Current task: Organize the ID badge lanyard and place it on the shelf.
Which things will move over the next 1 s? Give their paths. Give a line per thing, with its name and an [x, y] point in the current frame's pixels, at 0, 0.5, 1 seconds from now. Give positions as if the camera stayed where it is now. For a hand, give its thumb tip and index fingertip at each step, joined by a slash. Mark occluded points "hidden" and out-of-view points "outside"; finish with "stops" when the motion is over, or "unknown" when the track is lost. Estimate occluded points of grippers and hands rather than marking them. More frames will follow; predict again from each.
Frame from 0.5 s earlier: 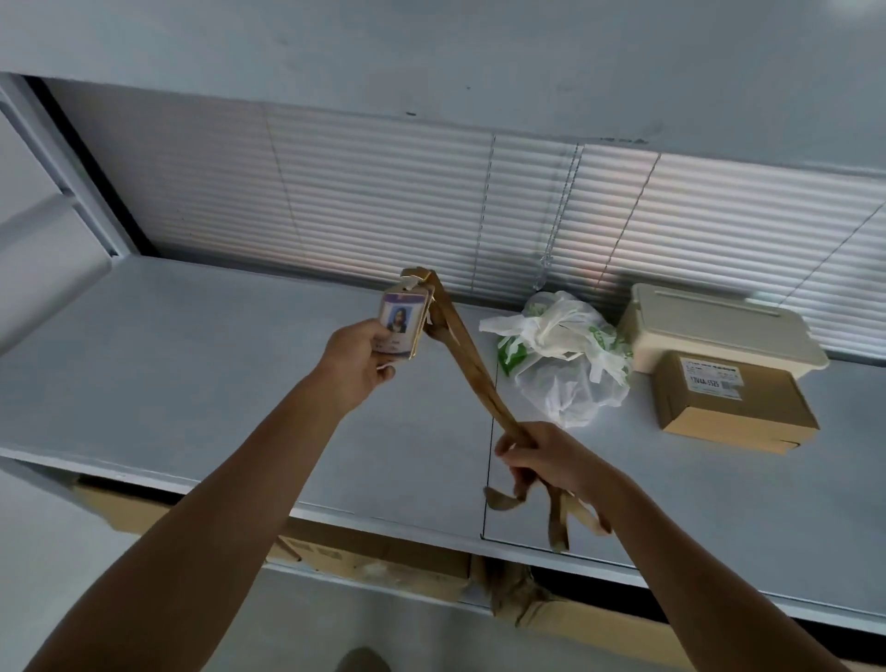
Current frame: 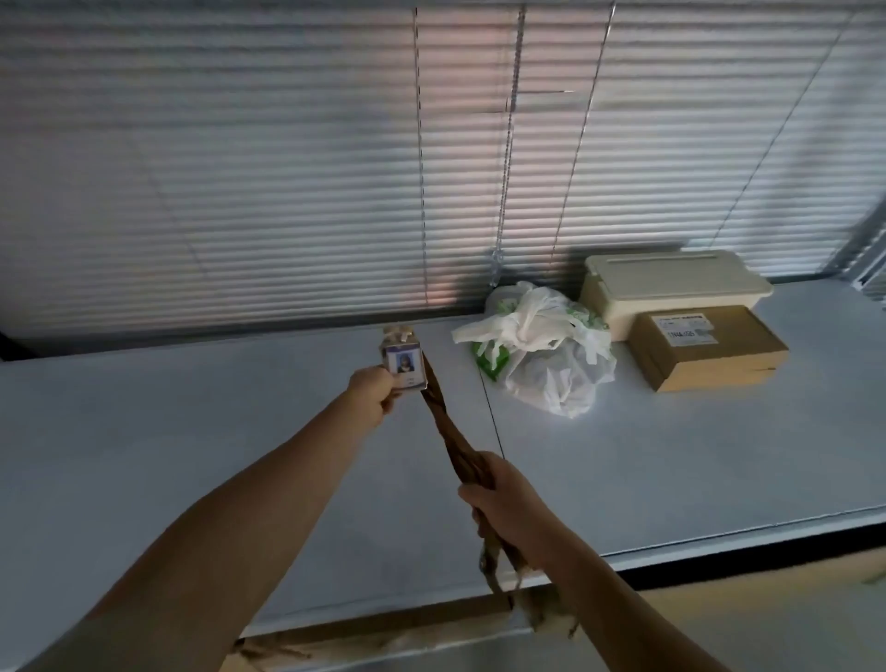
ID badge with brown lanyard: [438, 406] [424, 391] [420, 404]
left hand: [403, 384]/[405, 375] [408, 356]/[401, 356] [399, 359]/[386, 363]
right hand: [463, 490]/[460, 473] [451, 471]/[441, 430] [440, 491]/[438, 451]

